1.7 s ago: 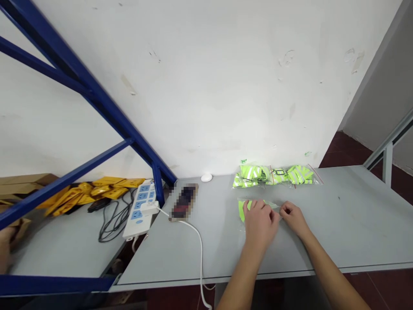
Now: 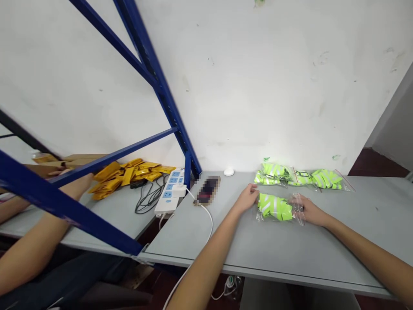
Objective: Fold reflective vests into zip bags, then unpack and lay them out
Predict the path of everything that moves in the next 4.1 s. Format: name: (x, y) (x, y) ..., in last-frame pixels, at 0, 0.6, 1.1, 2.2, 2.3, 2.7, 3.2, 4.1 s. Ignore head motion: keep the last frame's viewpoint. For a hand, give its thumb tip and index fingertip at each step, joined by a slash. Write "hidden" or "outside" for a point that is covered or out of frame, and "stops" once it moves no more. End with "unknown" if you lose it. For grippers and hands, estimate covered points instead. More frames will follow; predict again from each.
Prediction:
neon green reflective strap vest: (276, 208) (279, 207) (278, 196) (297, 199) (300, 199) (317, 195) (312, 204) (308, 207)
clear zip bag: (279, 208) (280, 210) (265, 203) (279, 204) (279, 205) (265, 204) (257, 205) (239, 190)
left hand: (258, 192)/(259, 189) (257, 192)/(258, 191) (240, 190)/(243, 189) (275, 203)/(270, 191) (274, 203)/(270, 191) (264, 196)/(262, 192) (273, 209)/(268, 192) (254, 190)/(252, 181)
right hand: (290, 213)/(286, 206) (296, 208)/(298, 211) (308, 200)/(313, 206) (312, 204)/(304, 200) (318, 201)/(311, 197) (333, 184)/(326, 179) (318, 187)/(316, 185) (311, 193)/(313, 187)

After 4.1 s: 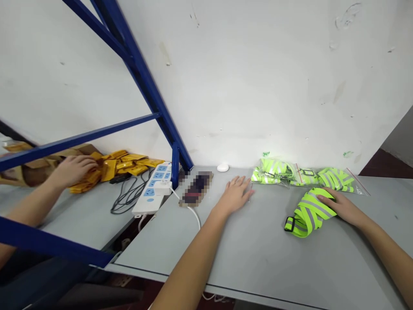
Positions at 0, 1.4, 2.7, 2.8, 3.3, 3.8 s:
neon green reflective strap vest: (312, 212) (330, 210) (331, 220) (335, 218) (314, 219) (308, 218)
left hand: (251, 189)/(249, 179) (334, 232)/(318, 199) (299, 209)/(304, 203) (303, 212)/(309, 210) (311, 218)/(302, 195) (300, 205)/(297, 195)
right hand: (318, 196)/(319, 187) (335, 198)/(329, 197) (338, 197)/(330, 193) (343, 196)/(335, 191) (334, 212)/(330, 205) (325, 228)/(307, 196)

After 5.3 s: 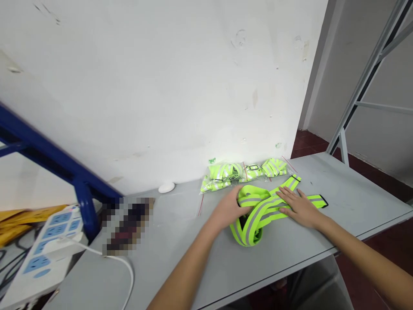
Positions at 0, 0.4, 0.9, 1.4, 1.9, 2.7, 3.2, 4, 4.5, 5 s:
neon green reflective strap vest: (261, 209) (266, 205) (277, 211) (286, 214) (293, 208) (299, 228) (281, 210) (284, 206) stops
left hand: (254, 207)/(247, 186) (236, 203)/(233, 195) (250, 224)/(251, 208) (247, 224)/(251, 225) (256, 255)/(254, 247) (274, 224)/(269, 207) (262, 213)/(260, 197) (263, 211)/(260, 197) (277, 227)/(279, 206) unknown
right hand: (281, 209)/(276, 192) (292, 200)/(287, 185) (291, 187)/(291, 189) (244, 203)/(242, 195) (253, 186)/(253, 182) (271, 207)/(268, 193) (295, 191)/(291, 182) (310, 167)/(313, 166) (304, 194)/(302, 181) (316, 182)/(315, 173)

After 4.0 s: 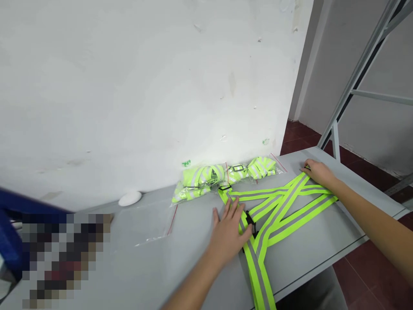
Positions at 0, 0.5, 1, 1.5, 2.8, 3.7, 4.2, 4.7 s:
neon green reflective strap vest: (274, 214) (276, 218) (276, 211) (272, 214) (274, 226) (247, 230) (248, 219) (247, 210)
left hand: (249, 224)/(246, 205) (265, 245)/(267, 218) unknown
right hand: (302, 166)/(305, 165) (295, 199)/(294, 183) (308, 185)/(307, 173) (273, 268)/(249, 264) (252, 195)/(255, 194) (248, 213)/(248, 209) (295, 196)/(296, 191) (283, 209)/(281, 185)

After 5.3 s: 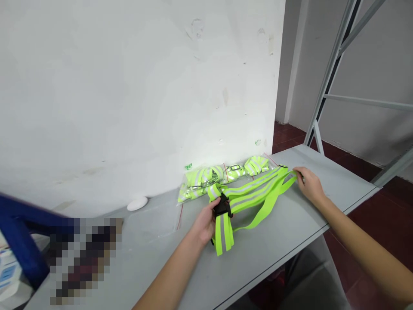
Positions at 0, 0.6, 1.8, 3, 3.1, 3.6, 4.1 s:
neon green reflective strap vest: (248, 198) (257, 210) (263, 233) (267, 207) (266, 206) (259, 210) (254, 214)
left hand: (223, 200)/(228, 198) (236, 213)/(237, 209) (259, 300)/(252, 259) (245, 203)/(242, 189) (244, 203)/(243, 189) (248, 206)/(245, 191) (246, 207)/(242, 192)
right hand: (299, 175)/(293, 172) (301, 194)/(298, 179) (234, 194)/(231, 191) (307, 182)/(312, 184) (305, 179)/(310, 181) (254, 176)/(252, 169) (213, 174)/(202, 167)

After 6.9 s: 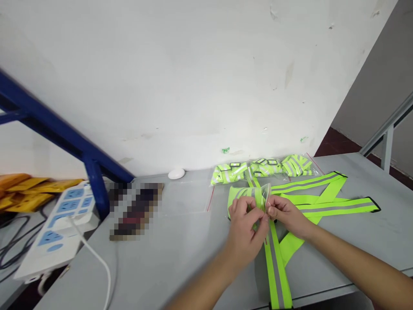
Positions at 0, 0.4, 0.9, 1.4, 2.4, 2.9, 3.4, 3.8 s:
zip bag with folded reflective vest: (247, 200) (248, 197) (249, 198) (247, 195) (248, 200) (244, 205) (246, 210) (258, 213)
left hand: (262, 214)/(263, 225) (258, 215)/(261, 224) (258, 218)/(262, 226) (262, 215)/(261, 218) (248, 209)/(250, 217) (255, 207)/(258, 213) (278, 229)/(281, 230) (251, 210)/(248, 202)
right hand: (267, 208)/(271, 214) (265, 207)/(272, 218) (265, 209)/(273, 218) (269, 213)/(276, 217) (275, 201)/(281, 206) (268, 216)/(268, 218) unknown

